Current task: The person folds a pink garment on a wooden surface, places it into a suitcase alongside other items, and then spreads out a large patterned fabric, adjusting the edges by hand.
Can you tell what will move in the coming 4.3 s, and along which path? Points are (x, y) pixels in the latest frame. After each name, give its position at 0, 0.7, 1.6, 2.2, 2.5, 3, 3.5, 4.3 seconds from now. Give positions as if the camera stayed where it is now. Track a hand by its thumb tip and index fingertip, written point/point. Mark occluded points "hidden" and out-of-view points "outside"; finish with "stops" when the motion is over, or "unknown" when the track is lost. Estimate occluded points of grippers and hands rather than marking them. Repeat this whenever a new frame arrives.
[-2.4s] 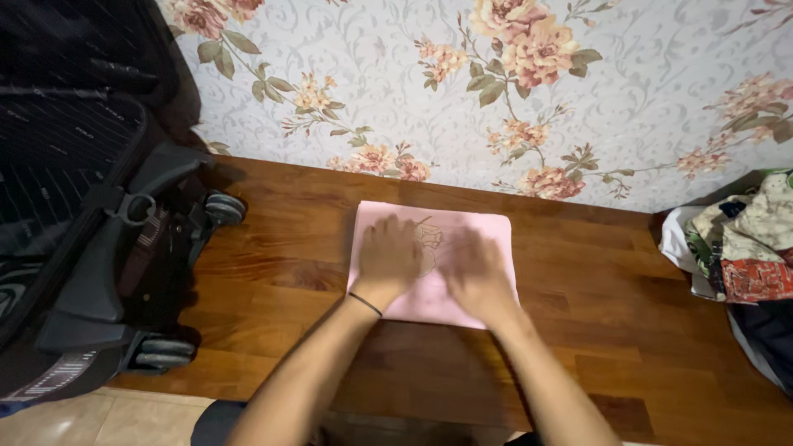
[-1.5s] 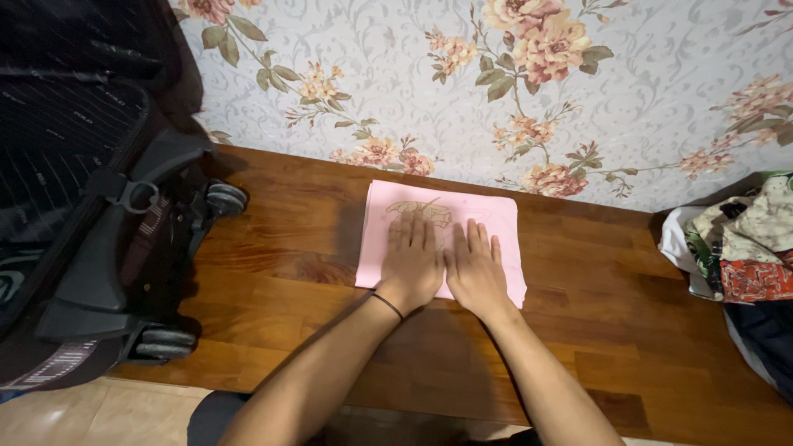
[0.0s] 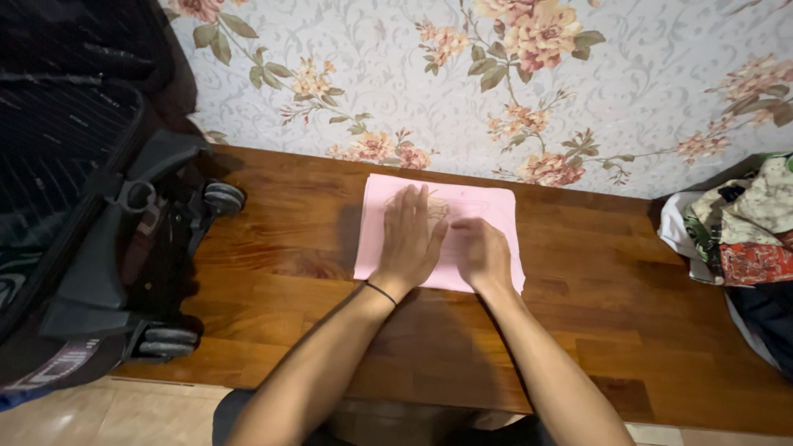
left hand: (445, 223)/(422, 186) (440, 241)/(437, 224) (420, 222)/(398, 192) (451, 246)/(446, 210) (426, 220)/(408, 190) (414, 218)/(396, 187) (448, 237)/(438, 205) (437, 262)/(433, 228)
right hand: (468, 238)/(457, 222) (449, 238)/(451, 220) (468, 229)/(492, 204) (441, 256)/(441, 221) (465, 229)/(483, 201) (476, 230)/(503, 203) (444, 237)/(448, 206) (442, 264)/(450, 232)

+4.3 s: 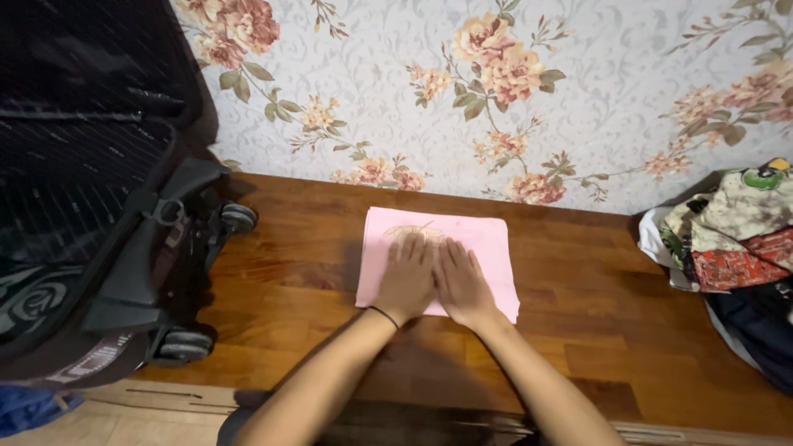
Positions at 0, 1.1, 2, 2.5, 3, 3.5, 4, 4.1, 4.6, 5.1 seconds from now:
pink shirt: (436, 263) (445, 284) (428, 296) (427, 303) (428, 303) (428, 302) (432, 273) (440, 236) (438, 284) (433, 271)
left hand: (434, 270)/(430, 239) (363, 264)/(370, 254) (401, 286)/(395, 252) (394, 282)/(385, 250) (376, 256)/(372, 246) (409, 281)/(401, 251) (388, 233)/(387, 220) (389, 215)/(387, 201) (393, 303)/(394, 296) (390, 263)/(381, 253)
right hand: (438, 272)/(445, 242) (535, 289)/(527, 276) (448, 291)/(464, 258) (468, 289)/(477, 262) (482, 279)/(488, 253) (457, 287)/(466, 259) (499, 252)/(504, 236) (517, 237)/(522, 219) (507, 293)/(516, 290) (489, 251)/(498, 245)

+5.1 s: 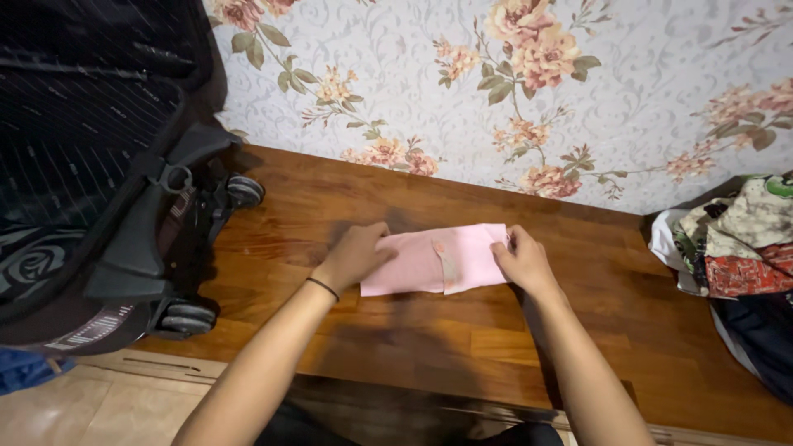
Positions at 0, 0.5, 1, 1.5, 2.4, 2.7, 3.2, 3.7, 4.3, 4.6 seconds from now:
pink shirt: (437, 259) (437, 264) (433, 264) (438, 266) (443, 283) (444, 277) (447, 289) (448, 292) (468, 305) (470, 300)
left hand: (395, 248)/(386, 237) (394, 248)/(388, 244) (420, 274)/(411, 238) (407, 259)/(402, 232) (396, 308)/(407, 284) (442, 262)/(445, 232) (410, 318)/(395, 278) (457, 282)/(454, 249) (461, 350)/(440, 321) (456, 275)/(464, 245)
right hand: (496, 241)/(504, 236) (495, 248)/(513, 235) (438, 258)/(449, 231) (493, 256)/(493, 234) (505, 310)/(501, 287) (448, 259)/(456, 223) (444, 276)/(464, 249) (458, 286)/(477, 250) (453, 272)/(469, 232) (437, 345)/(465, 294)

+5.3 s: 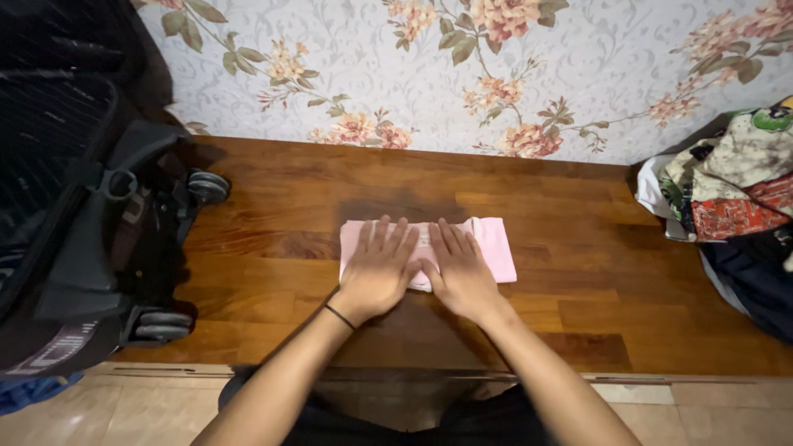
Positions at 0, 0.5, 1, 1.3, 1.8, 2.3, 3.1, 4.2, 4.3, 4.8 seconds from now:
pink shirt: (428, 253) (424, 247) (424, 247) (424, 247) (424, 247) (424, 247) (416, 212) (422, 213) (424, 214) (427, 221)
left hand: (416, 266)/(413, 230) (420, 263)/(430, 225) (413, 249)/(410, 217) (403, 243)/(394, 211) (411, 235)/(401, 205) (410, 207)/(402, 182) (359, 203)/(346, 192) (375, 188)/(365, 192) (374, 188)/(362, 193) (370, 204)/(355, 203)
right hand: (425, 264)/(436, 228) (429, 256)/(441, 223) (443, 242)/(460, 210) (461, 245)/(465, 219) (436, 235)/(453, 204) (428, 211)/(430, 190) (471, 205)/(494, 198) (420, 215)/(436, 182) (439, 204)/(455, 172) (478, 215)/(503, 206)

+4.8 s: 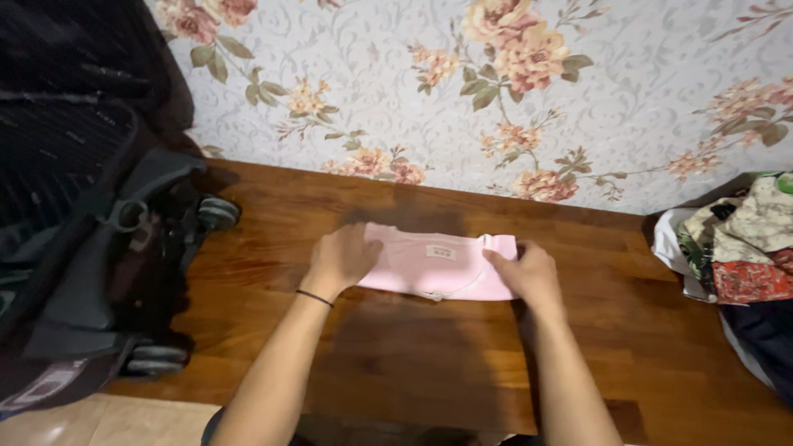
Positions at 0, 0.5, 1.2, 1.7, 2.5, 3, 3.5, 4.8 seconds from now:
pink shirt: (435, 264) (425, 276) (374, 270) (170, 336) (33, 384) outside (15, 226) (15, 233)
black and gray swirl-patterned cloth: (9, 297) (9, 297) (9, 297) (9, 297) (9, 297) (9, 297) (9, 297) outside
left hand: (377, 240)/(362, 238) (381, 241)/(379, 237) (333, 238)/(319, 224) (21, 315)/(3, 296) outside outside outside outside
right hand: (486, 254)/(511, 244) (475, 253)/(471, 252) (415, 264)/(415, 256) (293, 312)/(294, 301) (219, 320)/(212, 313) (13, 238)/(43, 221) (90, 207)/(114, 202) outside/(44, 273)

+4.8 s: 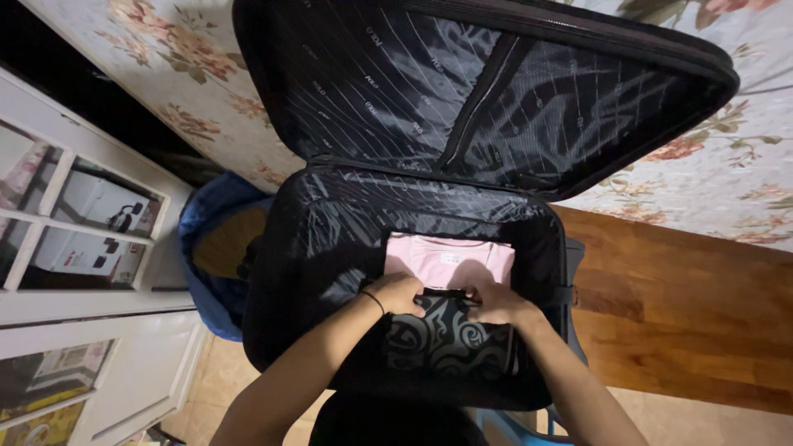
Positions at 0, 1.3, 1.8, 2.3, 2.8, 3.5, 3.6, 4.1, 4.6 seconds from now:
black and gray swirl-patterned cloth: (446, 334) (447, 253) (451, 252) (458, 253) (449, 254) (472, 257) (473, 286) (470, 329) (473, 334)
left hand: (422, 315)/(419, 294) (409, 231)/(408, 224) (420, 245)/(396, 222) (429, 247)/(406, 239) (424, 235)/(403, 232) (435, 226)/(437, 213) (435, 261)/(438, 247) (426, 325)/(410, 318) (421, 257)/(401, 245)
right hand: (470, 317)/(468, 291) (495, 250)/(492, 237) (490, 253)/(507, 246) (489, 258)/(500, 256) (486, 254)/(512, 239) (524, 253)/(523, 237) (521, 276)/(524, 252) (522, 331)/(533, 309) (487, 258)/(491, 238)

